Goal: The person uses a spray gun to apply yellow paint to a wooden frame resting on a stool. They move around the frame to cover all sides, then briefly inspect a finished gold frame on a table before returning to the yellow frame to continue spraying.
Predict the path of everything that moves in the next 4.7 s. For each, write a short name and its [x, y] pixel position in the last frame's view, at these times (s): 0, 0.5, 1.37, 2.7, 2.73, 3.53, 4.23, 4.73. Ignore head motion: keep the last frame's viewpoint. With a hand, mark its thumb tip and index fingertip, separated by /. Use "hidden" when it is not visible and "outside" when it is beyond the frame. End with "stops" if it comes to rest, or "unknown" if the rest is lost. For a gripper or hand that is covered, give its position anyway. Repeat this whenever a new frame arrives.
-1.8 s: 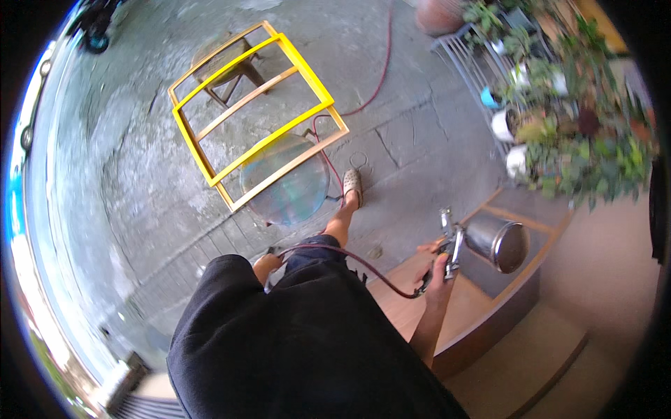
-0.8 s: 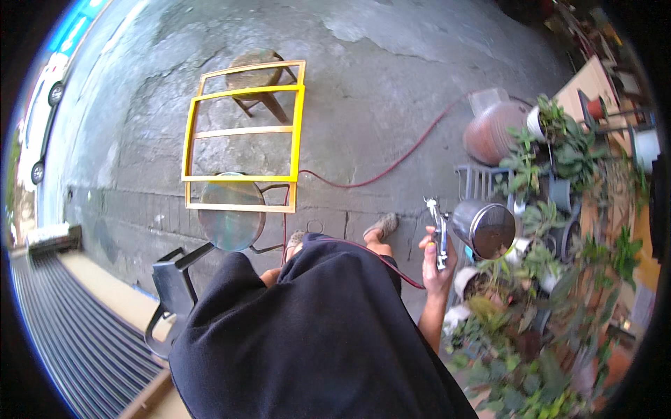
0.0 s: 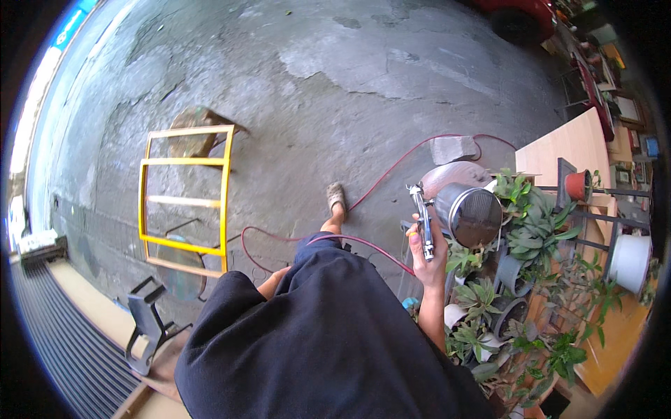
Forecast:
silver spray gun with cup: [448, 215] [491, 104] [553, 63] [588, 99] [589, 100] [595, 105] [615, 136] [617, 148]
red air hose: [354, 240] [386, 182] [428, 83] [496, 63] [500, 69] [584, 117] [602, 127] [608, 139]
left hand: [291, 272]/[283, 277] [321, 188]/[313, 193] [396, 56]/[387, 58] [479, 37]/[473, 36] [480, 38]/[474, 36] [588, 103]/[584, 109] [610, 127]/[607, 131] [616, 141]/[612, 143]
right hand: [410, 233]/[414, 220] [465, 107]/[467, 113] [538, 51]/[540, 55] [581, 86]/[582, 90] [583, 87]/[584, 92] [595, 99]/[597, 105] [614, 126]/[616, 135] [606, 166]/[605, 174]

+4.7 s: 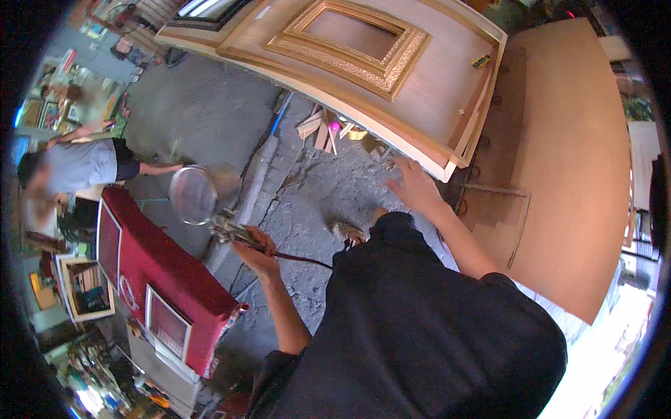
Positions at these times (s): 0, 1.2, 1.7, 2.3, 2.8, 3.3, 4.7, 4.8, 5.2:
silver spray gun with cup: [216, 207] [206, 105] [207, 92] [214, 100] [214, 113] [201, 115] [223, 104] [228, 106] [291, 132]
red air hose: [305, 261] [272, 140] [263, 133] [264, 133] [256, 135] [246, 142] [260, 155] [259, 159] hidden
left hand: [226, 238]/[252, 236] [212, 115]/[230, 125] [210, 102]/[227, 114] [214, 108]/[231, 113] [211, 118]/[228, 126] [200, 123]/[216, 127] [217, 119]/[233, 129] [221, 121]/[236, 133] [261, 151]/[283, 159]
right hand: [385, 183]/[395, 162] [327, 82]/[338, 59] [322, 77]/[335, 57] [386, 56]/[405, 43] [350, 26]/[366, 13] [294, 37]/[303, 22] [376, 92]/[387, 84] [365, 100]/[374, 89] [286, 165]/[302, 128]

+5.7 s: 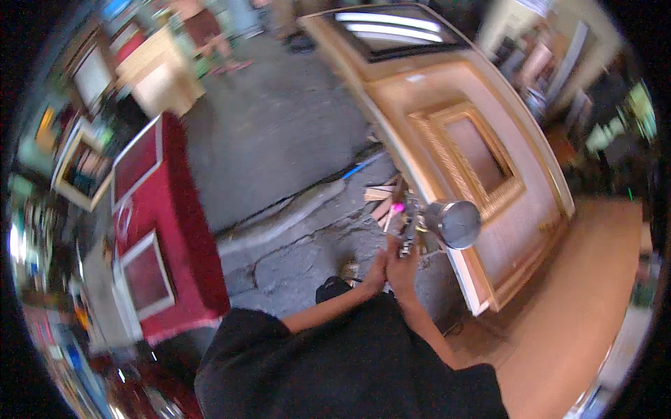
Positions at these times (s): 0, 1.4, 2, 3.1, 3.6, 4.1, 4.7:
silver spray gun with cup: [434, 223] [325, 337] [232, 366] [181, 380] outside outside outside
red air hose: hidden [313, 325] [289, 337] [296, 382] [311, 399] [316, 408] outside
left hand: [376, 247]/[399, 245] [293, 372]/[304, 377] [310, 406]/[317, 406] [329, 402]/[343, 401] [328, 409]/[335, 406] [339, 418]/[345, 411] outside/[319, 417]
right hand: [389, 240]/[402, 228] [312, 359]/[312, 347] [244, 388]/[240, 381] [200, 396]/[202, 389] outside outside outside

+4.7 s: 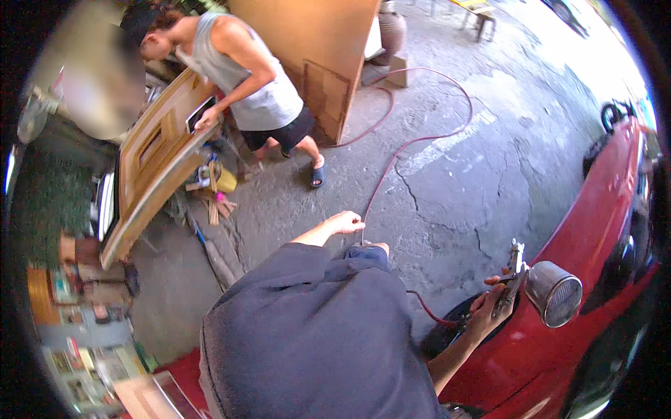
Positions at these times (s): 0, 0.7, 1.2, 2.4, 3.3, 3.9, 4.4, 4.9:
silver spray gun with cup: [536, 287] [553, 168] [546, 91] [579, 68] [565, 36] [569, 42] [568, 40] [553, 28]
red air hose: [412, 292] [442, 252] [506, 198] [521, 151] [533, 110] [538, 102] [528, 86] [531, 85]
left hand: [363, 227]/[353, 230] [386, 227]/[378, 233] [500, 194]/[495, 212] [466, 127]/[459, 145] [500, 105]/[499, 124] [500, 88]/[499, 103] [492, 60]/[489, 71] [493, 68]/[492, 79]
right hand: [500, 289]/[501, 278] [521, 176]/[521, 167] [517, 102]/[515, 97] [567, 74]/[567, 77] [560, 42]/[557, 42] [563, 46]/[561, 48] [560, 41]/[559, 43] [547, 29]/[546, 31]

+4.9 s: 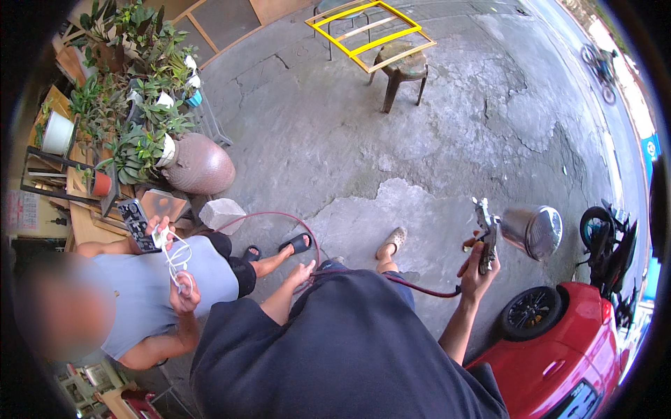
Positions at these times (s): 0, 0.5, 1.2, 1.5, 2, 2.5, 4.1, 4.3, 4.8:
silver spray gun with cup: [512, 230] [536, 150] [539, 90] [530, 68] [494, 31] [469, 3] outside outside [458, 8]
red air hose: [399, 282] [421, 238] [446, 191] [445, 172] [440, 147] [438, 113] [408, 84] [420, 82] [411, 88]
left hand: [315, 259]/[308, 276] [349, 224]/[340, 242] [381, 153]/[371, 173] [376, 135]/[367, 155] [367, 134]/[364, 155] [376, 112]/[378, 133] [340, 73]/[337, 91] [348, 77]/[347, 93] [351, 79]/[352, 93]
right hand: [480, 240]/[476, 234] [515, 161]/[511, 168] [521, 95]/[518, 100] [512, 72]/[509, 77] [480, 38]/[479, 43] [461, 12]/[461, 17] outside outside/[438, 3] [447, 13]/[448, 17]

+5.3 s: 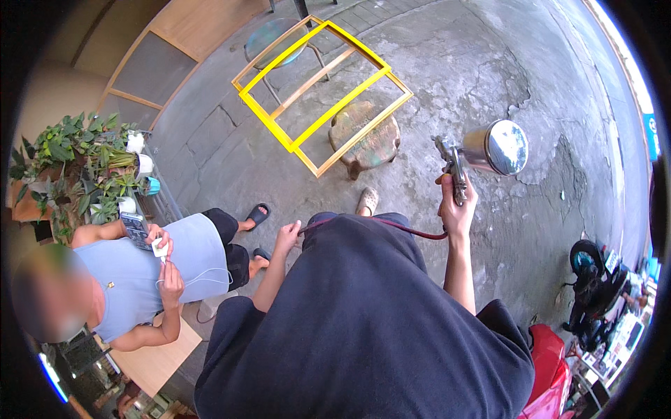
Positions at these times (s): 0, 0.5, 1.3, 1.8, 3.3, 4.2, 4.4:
silver spray gun with cup: [477, 153] [487, 217] [514, 176] [502, 141] [451, 184] [425, 179] [445, 201]
red air hose: [376, 220] [381, 254] [458, 246] [427, 229] [372, 244] [335, 241] [341, 244]
left hand: [299, 222]/[301, 234] [311, 242]/[306, 253] [365, 251]/[360, 256] [367, 264]/[364, 267] [324, 237]/[321, 247] [318, 237]/[313, 246] [319, 237]/[314, 247]
right hand: [443, 175]/[446, 177] [446, 233]/[445, 232] [492, 197]/[488, 197] [483, 167]/[476, 171] [428, 217]/[437, 209] [403, 223]/[414, 212] [413, 228]/[423, 215]

